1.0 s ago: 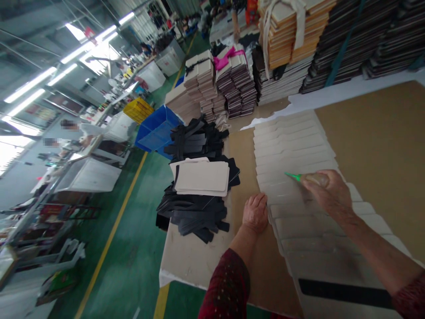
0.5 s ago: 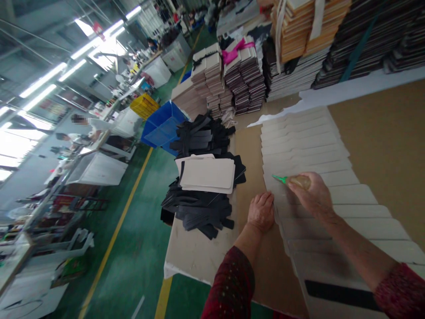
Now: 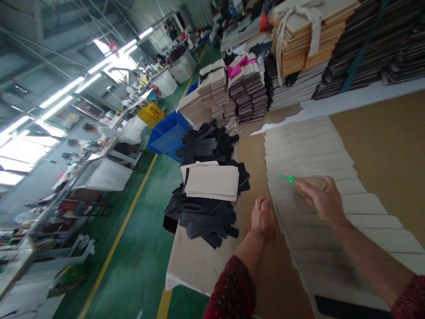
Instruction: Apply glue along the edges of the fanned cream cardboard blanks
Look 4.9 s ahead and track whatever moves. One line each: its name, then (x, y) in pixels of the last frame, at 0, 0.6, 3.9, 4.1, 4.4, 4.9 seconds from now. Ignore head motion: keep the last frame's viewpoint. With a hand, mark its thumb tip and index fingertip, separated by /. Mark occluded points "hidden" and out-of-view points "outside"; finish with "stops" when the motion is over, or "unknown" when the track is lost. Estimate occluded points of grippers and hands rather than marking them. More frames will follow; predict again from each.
glue bottle with green nozzle: (307, 183) (296, 180) hidden (382, 166) (378, 166) (357, 165)
left hand: (269, 205)/(271, 197) (268, 189)/(273, 180) stops
right hand: (299, 182)/(310, 179) (289, 179)/(299, 175) unknown

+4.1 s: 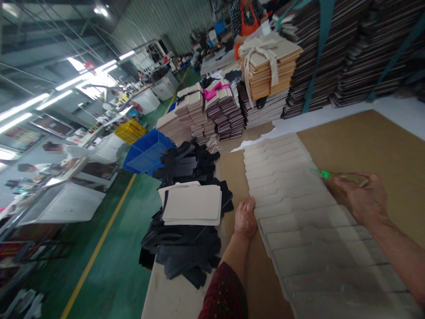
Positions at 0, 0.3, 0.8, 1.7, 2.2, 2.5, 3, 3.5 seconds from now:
glue bottle with green nozzle: (347, 180) (343, 181) (327, 180) (295, 182) (276, 185) (272, 187) (270, 177) (277, 176)
right hand: (332, 179)/(353, 176) (329, 179)/(348, 177) (316, 181)/(330, 177) (287, 182)/(297, 177) (269, 186)/(278, 179) (264, 188)/(274, 183) (263, 177)/(273, 172) (271, 176)/(280, 171)

